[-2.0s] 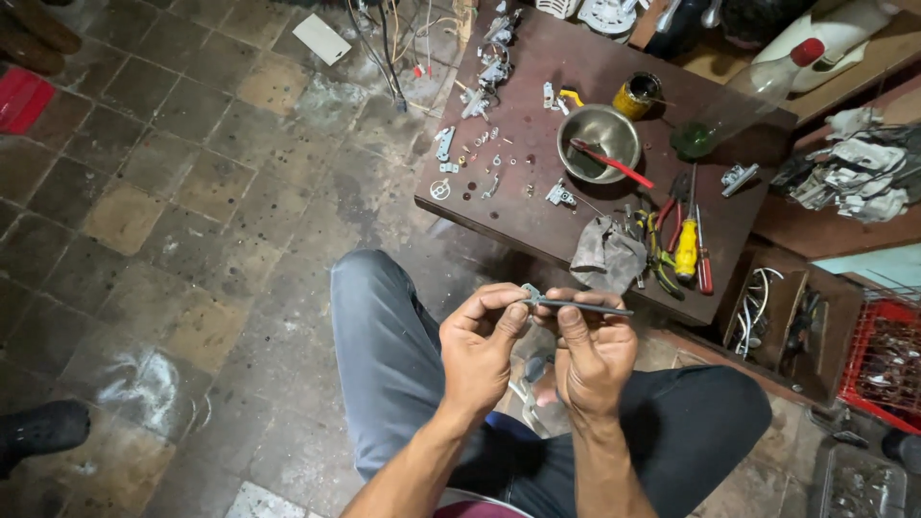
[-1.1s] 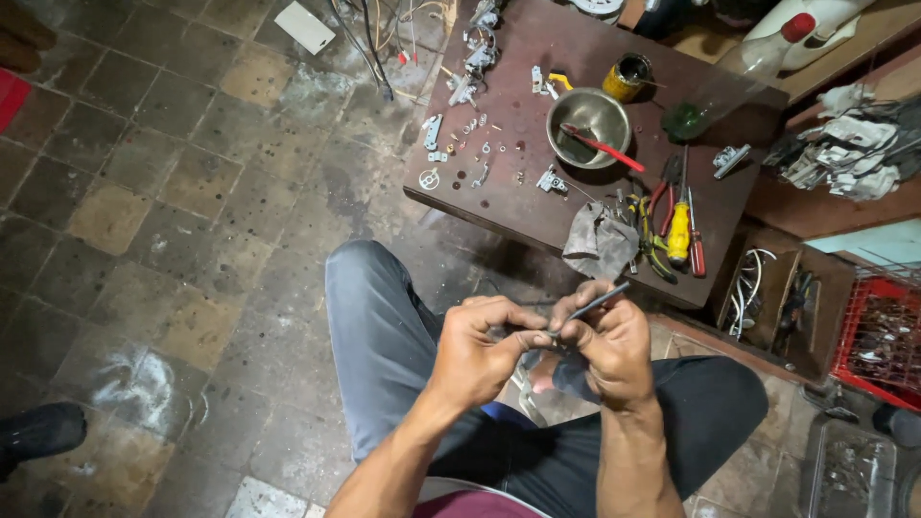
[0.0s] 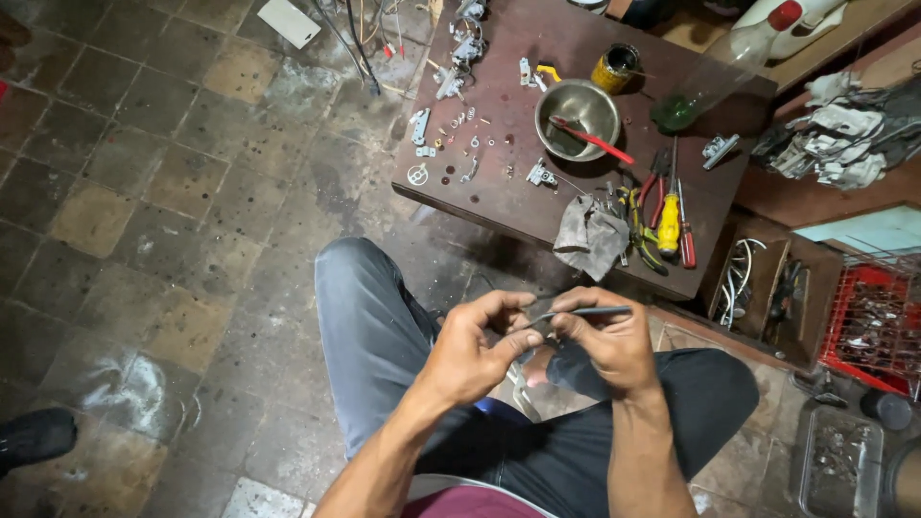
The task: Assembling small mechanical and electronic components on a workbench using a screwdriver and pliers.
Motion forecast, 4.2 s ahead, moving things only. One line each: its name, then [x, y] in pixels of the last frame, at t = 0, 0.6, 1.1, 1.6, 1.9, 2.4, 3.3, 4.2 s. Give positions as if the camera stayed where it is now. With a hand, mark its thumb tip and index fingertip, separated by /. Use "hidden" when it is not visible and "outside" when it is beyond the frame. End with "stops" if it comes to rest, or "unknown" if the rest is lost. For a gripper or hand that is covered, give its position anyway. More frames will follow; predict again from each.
gray metal plate with black sleeved wire: [538, 318] [532, 328] [524, 332] [532, 338] [517, 339] [516, 339] [521, 338] [535, 338]
left hand: [534, 331]/[533, 318] [535, 330]/[531, 334] [542, 346]/[536, 295] [536, 336]/[533, 308] [531, 352]/[523, 291] [521, 344]/[519, 306] [535, 362]/[533, 314] [548, 367]/[536, 315]
right hand: [552, 317]/[555, 309] [563, 330]/[554, 326] [556, 326]/[549, 329] [559, 329]/[552, 328] [560, 324]/[552, 320] [562, 333]/[557, 330] [562, 344]/[552, 338] [557, 343]/[556, 337]

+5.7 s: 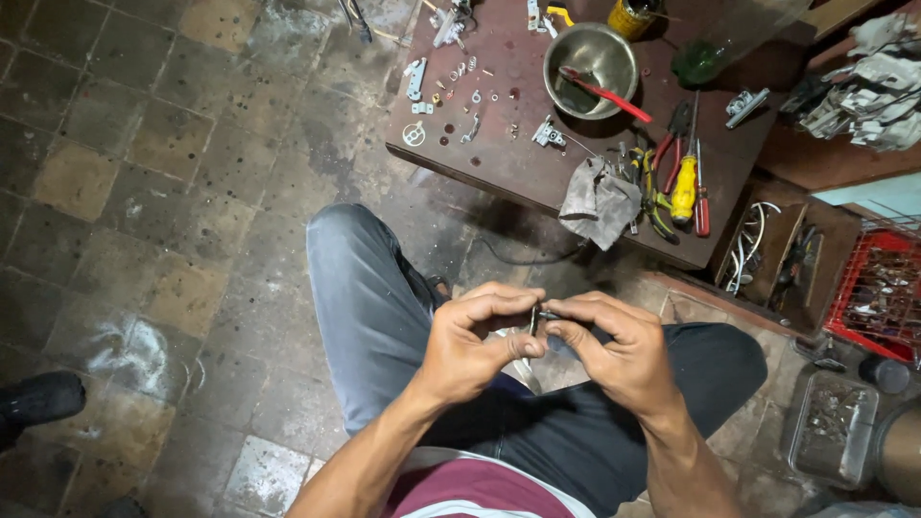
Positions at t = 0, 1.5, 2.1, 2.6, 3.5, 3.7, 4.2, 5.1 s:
gray metal plate with black sleeved wire: [534, 321] [536, 345] [536, 338] [542, 351] [534, 356] [537, 338] [514, 325] [527, 375]
left hand: [550, 349]/[538, 302] [544, 369]/[545, 330] [534, 354]/[535, 306] [543, 387]/[546, 333] [530, 386]/[527, 320] [522, 373]/[520, 298] [521, 373]/[500, 282] [530, 407]/[540, 345]
right hand: [551, 321]/[548, 315] [553, 343]/[554, 336] [570, 342]/[561, 325] [570, 360]/[561, 349] [560, 364]/[559, 343] [564, 373]/[556, 358] [614, 349]/[632, 336] [551, 404]/[549, 391]

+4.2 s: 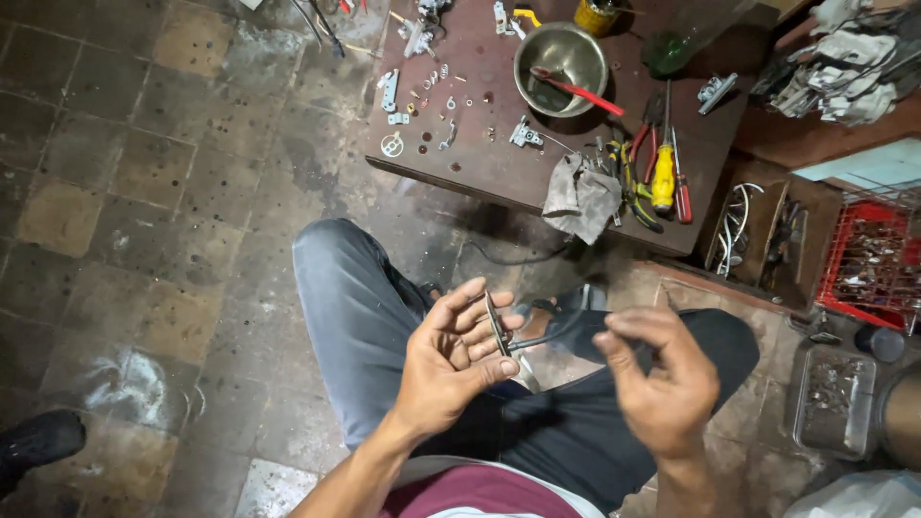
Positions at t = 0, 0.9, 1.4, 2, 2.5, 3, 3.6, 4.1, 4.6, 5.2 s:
gray metal plate with black sleeved wire: [498, 325] [514, 373] [524, 380] [485, 321] [498, 314] [489, 265] [404, 173] [416, 139] [415, 139] [421, 111]
left hand: [508, 373]/[481, 283] [520, 406]/[525, 343] [517, 402]/[532, 349] [501, 367]/[485, 298] [511, 344]/[497, 291] [503, 306]/[473, 223] [402, 195]/[403, 185] [403, 159]/[405, 152] [402, 158]/[405, 154] [397, 149]/[399, 141]
right hand: [599, 341]/[615, 327] [540, 401]/[537, 389] [537, 409]/[538, 404] [583, 350]/[614, 260] [586, 305]/[579, 292] [630, 250]/[589, 269] [538, 285]/[534, 275] [524, 282]/[521, 275] [521, 286]/[519, 279] [529, 255]/[524, 242]

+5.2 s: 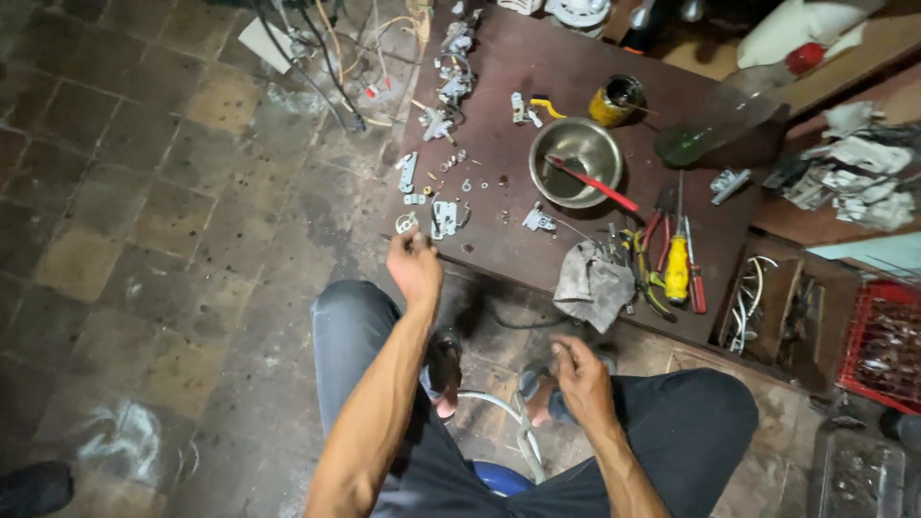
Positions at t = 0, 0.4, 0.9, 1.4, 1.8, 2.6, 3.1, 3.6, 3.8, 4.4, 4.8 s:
small metal valve body with thin wire: [538, 220] [538, 220] [544, 186] [550, 148] [555, 155] [553, 166] [552, 153] [556, 157] [556, 161] [565, 167] [562, 174]
red toothbrush: [596, 184] [596, 184] [567, 171] [592, 178] [587, 161] [598, 161] [590, 166] [589, 156] [596, 160] [592, 171] [590, 173]
left hand: [423, 241]/[425, 233] [522, 264]/[568, 265] [535, 233]/[542, 215] [544, 160]/[542, 139] [556, 158]/[552, 157] [548, 157]/[543, 169] [547, 145]/[531, 141] [548, 150]/[549, 156] [550, 154]/[548, 160] [545, 151]/[549, 169] [547, 153]/[547, 172]
right hand: [555, 358]/[551, 343] [556, 300]/[562, 262] [578, 195]/[582, 186] [603, 181]/[599, 193] [601, 191]/[593, 181] [607, 189]/[600, 177] [596, 194]/[587, 190] [603, 184]/[597, 176] [605, 188]/[600, 179] stops

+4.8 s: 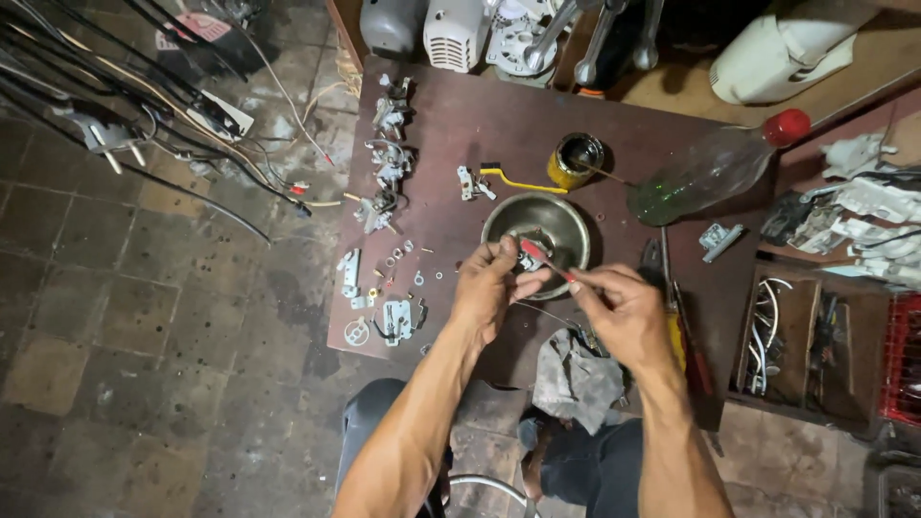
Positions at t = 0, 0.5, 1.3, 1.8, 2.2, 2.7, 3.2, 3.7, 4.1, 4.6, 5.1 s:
small metal valve body with thin wire: [527, 259] [516, 247] [512, 229] [531, 248] [525, 241] [512, 231] [534, 243] [532, 252] [529, 250] [536, 278] [534, 253]
red toothbrush: [555, 269] [554, 266] [554, 257] [558, 258] [572, 256] [558, 270] [572, 257] [580, 264] [568, 269] [569, 286] [574, 272]
left hand: [506, 235]/[512, 250] [508, 231]/[517, 235] [500, 229]/[500, 224] [523, 241]/[518, 222] [529, 250]/[514, 222] [506, 239]/[494, 224] [522, 242]/[522, 221] [519, 248]/[529, 234] [515, 246]/[528, 225] [521, 272]/[552, 263] [535, 247]/[542, 241]
right hand: [579, 284]/[576, 273] [570, 290]/[567, 277] [564, 271]/[559, 270] [573, 284]/[569, 269] [591, 282]/[584, 270] [582, 291]/[573, 280] [588, 284]/[580, 271] [595, 289]/[584, 280] [594, 287]/[586, 272] [590, 299]/[580, 291] [596, 278]/[578, 279]

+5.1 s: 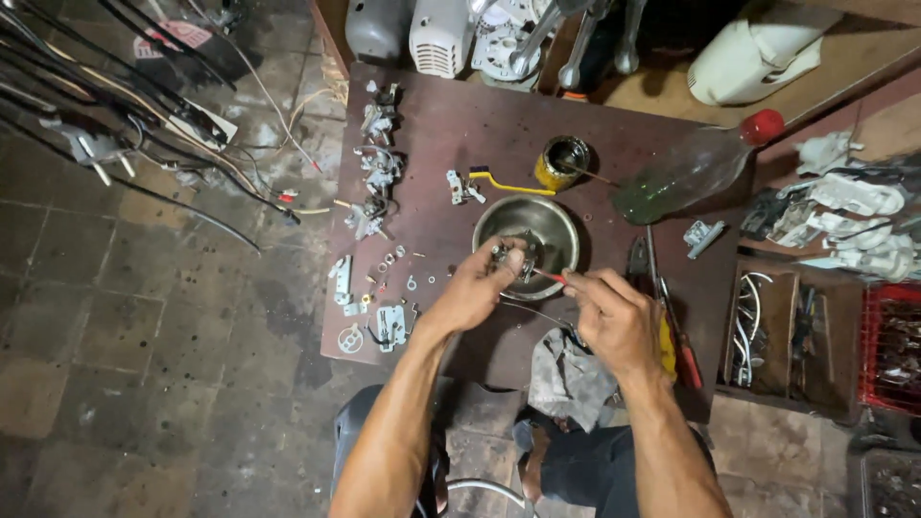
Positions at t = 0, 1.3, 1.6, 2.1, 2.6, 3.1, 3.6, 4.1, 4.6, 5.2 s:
small metal valve body with thin wire: [515, 260] [487, 237] [494, 242] [504, 249] [509, 259] [517, 251] [514, 262] [502, 242] [504, 245] [512, 268]
red toothbrush: [554, 278] hidden [556, 270] [553, 278] [542, 278] [548, 296] [548, 277] [562, 270] [567, 263] [552, 271]
left hand: [516, 254]/[522, 248] [479, 228]/[479, 218] [478, 222]/[484, 218] [514, 244]/[505, 228] [520, 242]/[510, 249] [523, 268]/[523, 228] [518, 235]/[511, 257] [489, 227]/[503, 224] [513, 257]/[506, 240] [518, 271]/[518, 261]
right hand: [576, 284]/[558, 284] [557, 294]/[555, 295] [579, 290]/[570, 282] [562, 296]/[558, 292] [573, 289]/[553, 285] [558, 299]/[547, 301] [570, 281]/[561, 281] [576, 289]/[572, 282] [578, 284]/[568, 276] [568, 290]/[562, 282]

